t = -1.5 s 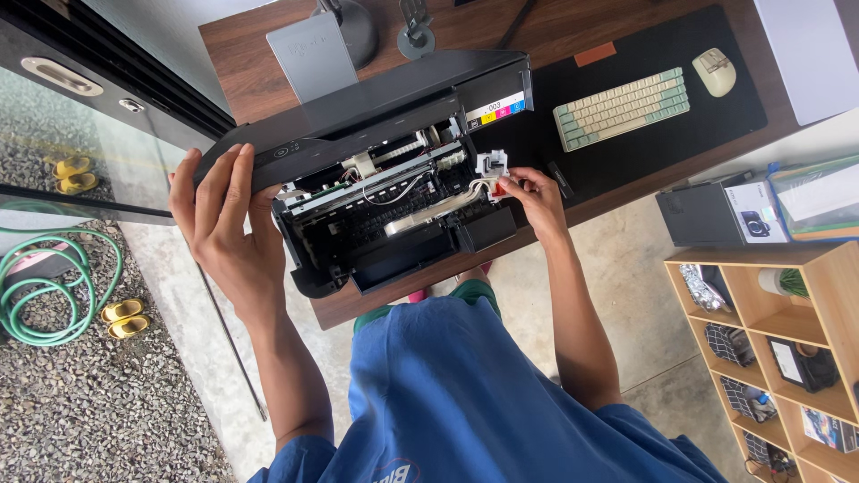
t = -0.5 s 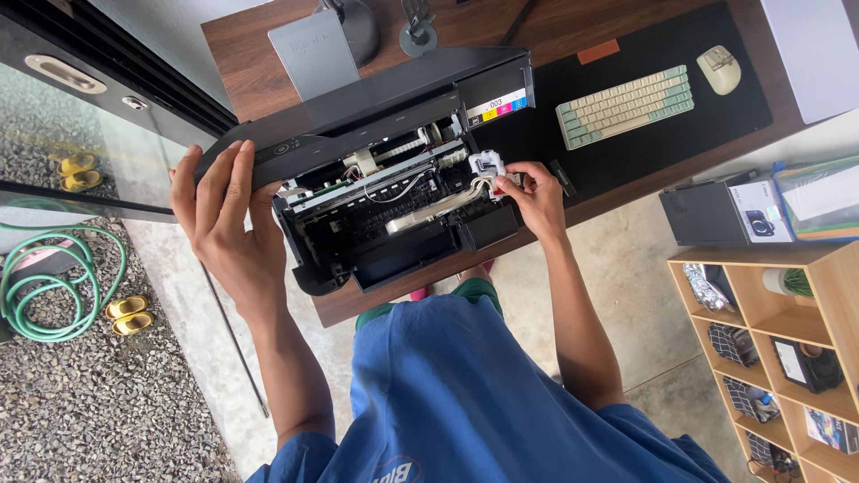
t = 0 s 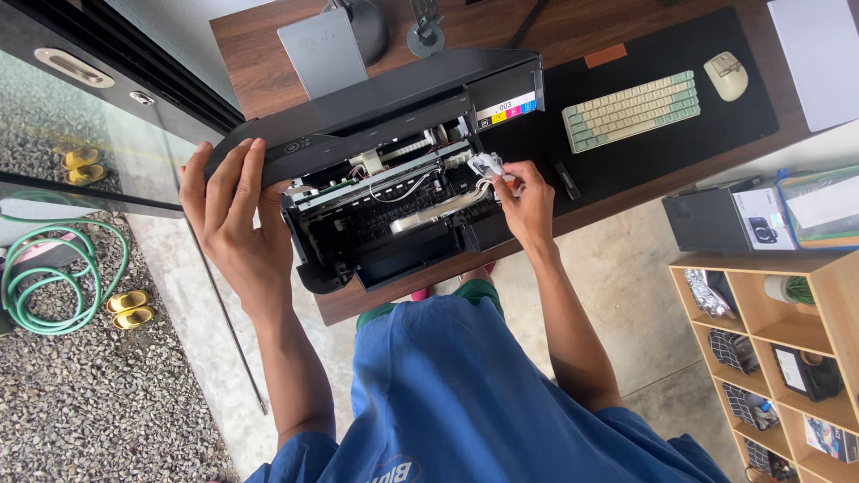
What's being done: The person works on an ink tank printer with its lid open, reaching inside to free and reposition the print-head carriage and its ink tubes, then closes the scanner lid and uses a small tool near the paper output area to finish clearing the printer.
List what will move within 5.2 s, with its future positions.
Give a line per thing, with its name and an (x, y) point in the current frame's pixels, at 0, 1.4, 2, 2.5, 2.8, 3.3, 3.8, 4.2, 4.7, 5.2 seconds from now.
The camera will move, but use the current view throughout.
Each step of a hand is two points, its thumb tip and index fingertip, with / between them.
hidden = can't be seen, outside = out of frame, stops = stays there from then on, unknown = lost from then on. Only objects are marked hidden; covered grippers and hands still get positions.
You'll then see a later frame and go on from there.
white ink damper with dark insert: (486, 165) (509, 154) (474, 191) (479, 197) (481, 200) (478, 180) (474, 176) (477, 179) (477, 164) (459, 168)
left hand: (283, 179)/(261, 143) (283, 167)/(273, 138) (286, 165)/(266, 136) (288, 155)/(258, 135) (285, 156)/(260, 135) (287, 153)/(262, 129) (287, 162)/(267, 135) (281, 171)/(261, 139) stops
right hand: (495, 176)/(505, 168) (515, 173)/(517, 166) (488, 190)/(484, 181) (493, 204)/(487, 193) (493, 203)/(486, 193) (486, 194)/(491, 182) (481, 190)/(488, 178) (478, 184)/(487, 171) (480, 172)/(481, 151) (463, 169)/(467, 158)

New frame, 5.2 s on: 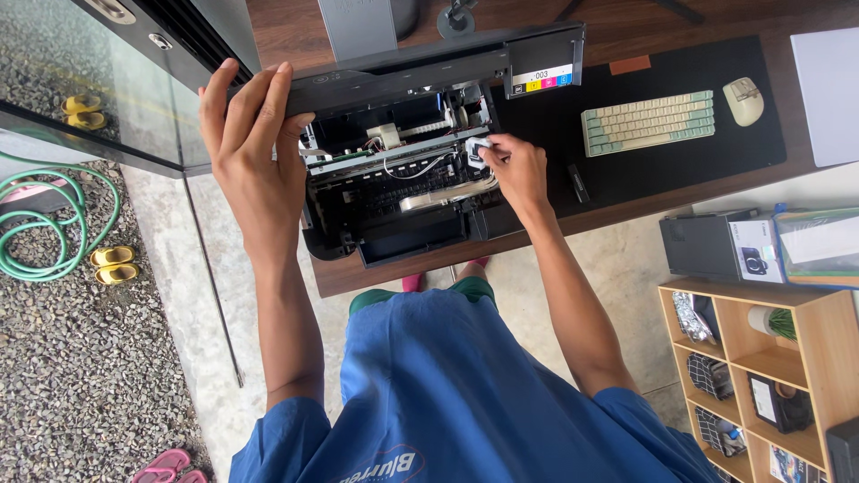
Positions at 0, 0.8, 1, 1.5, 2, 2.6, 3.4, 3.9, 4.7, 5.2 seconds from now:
black printer scanner lid: (403, 74) (402, 70) (401, 69) (403, 69) (408, 67) (410, 70) (408, 72) (411, 69) stops
right hand: (482, 151)/(487, 141) (468, 150)/(473, 149) (473, 152)/(479, 157) (480, 145)/(478, 145) (468, 152)/(477, 152) (471, 149)/(479, 155) (477, 151)/(481, 149) (472, 151)/(477, 149) (525, 179)/(530, 179) (528, 176)/(539, 172)

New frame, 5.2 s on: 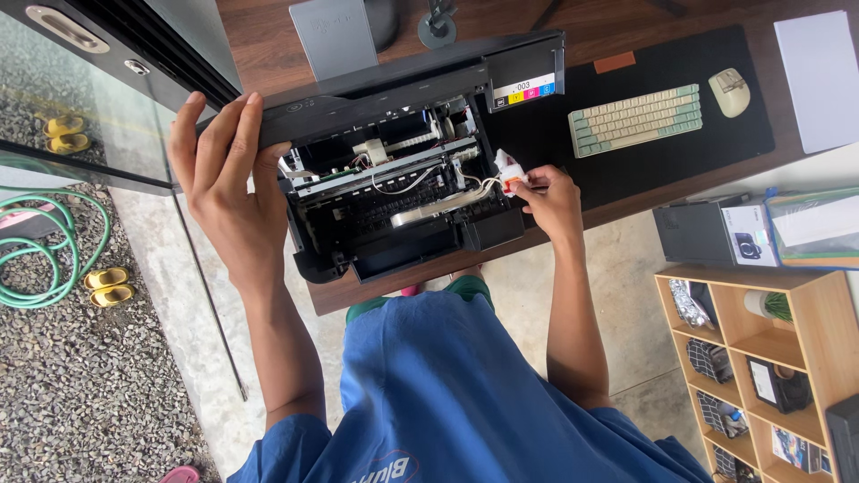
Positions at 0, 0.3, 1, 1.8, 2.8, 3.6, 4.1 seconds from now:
white ink damper with orange-red clip: (510, 173) (501, 168) (474, 159) (467, 158) (467, 168) stops
right hand: (512, 182)/(523, 177) (507, 169)/(506, 154) (480, 159)/(482, 155) (466, 158)/(474, 147) (472, 164)/(478, 161) (468, 166)/(474, 163) (468, 159)/(470, 160)

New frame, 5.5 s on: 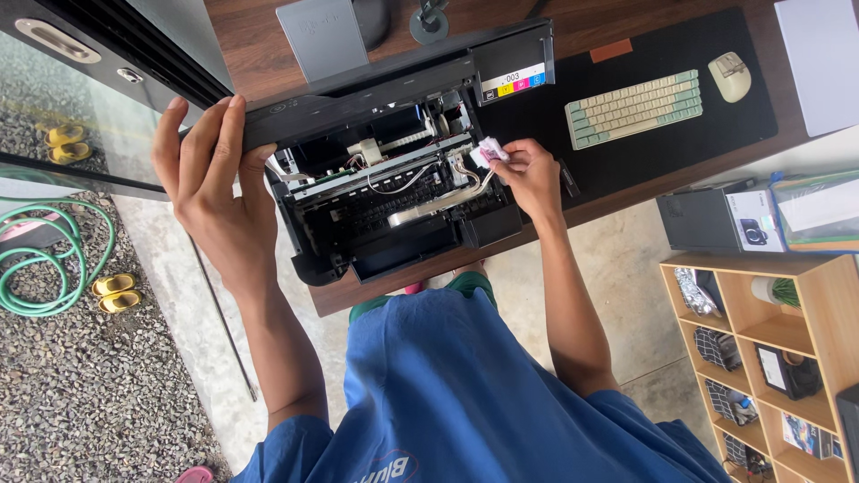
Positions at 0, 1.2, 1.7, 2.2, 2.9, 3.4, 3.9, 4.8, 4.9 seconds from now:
white ink damper with magenta insert: (489, 153) (472, 152) (469, 150) (469, 144) (468, 159) (464, 165) stops
right hand: (494, 162)/(503, 150) (464, 155)/(469, 146) (469, 151)/(475, 145) (468, 151)/(475, 147) (472, 154)/(476, 147) (465, 157)/(472, 157) (463, 161)/(471, 153) (466, 153)/(479, 155) (467, 156)/(479, 156)

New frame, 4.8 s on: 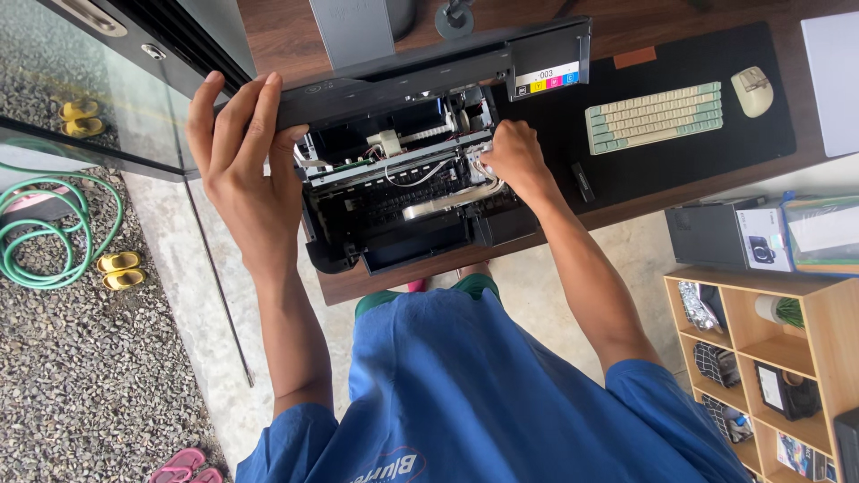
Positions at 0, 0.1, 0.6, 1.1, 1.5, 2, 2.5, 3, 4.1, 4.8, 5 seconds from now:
white ink damper with cyan insert: hidden hidden hidden hidden (523, 168) (532, 152) (519, 152) (502, 157) (505, 149) stops
right hand: (486, 150)/(499, 153) (486, 153)/(499, 153) (495, 148)/(498, 146) (487, 148)/(495, 145) (551, 161)/(552, 188) (531, 164)/(537, 166) (525, 159)/(536, 151) (515, 167)/(515, 158) (505, 156)/(510, 146) (502, 152)/(505, 153) (501, 149)/(507, 150)

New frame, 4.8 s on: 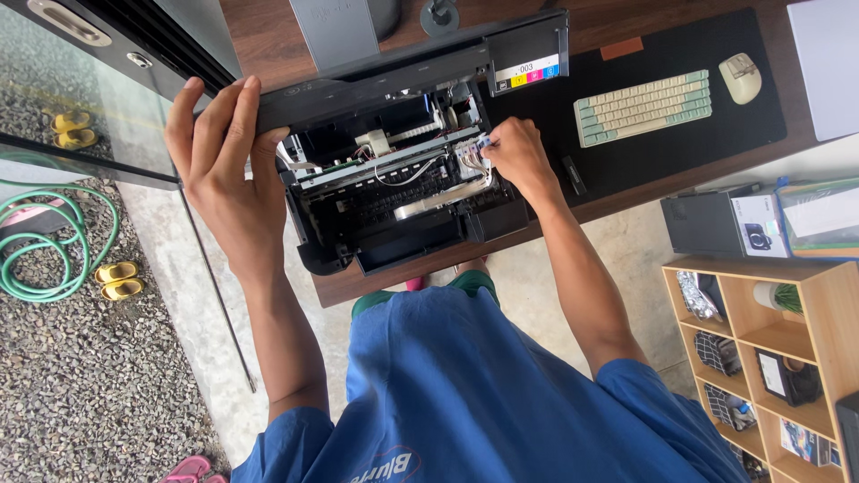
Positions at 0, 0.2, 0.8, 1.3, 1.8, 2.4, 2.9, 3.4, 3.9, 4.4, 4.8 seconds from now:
right hand: (486, 149)/(490, 150) (485, 147)/(491, 147) (481, 146)/(491, 143) (485, 150)/(496, 148) (483, 155)/(492, 154) (483, 156)/(490, 152) (477, 145)/(488, 152) (491, 143)/(489, 134) (491, 153)/(481, 149) (492, 170)/(472, 156) (491, 181)/(463, 157)

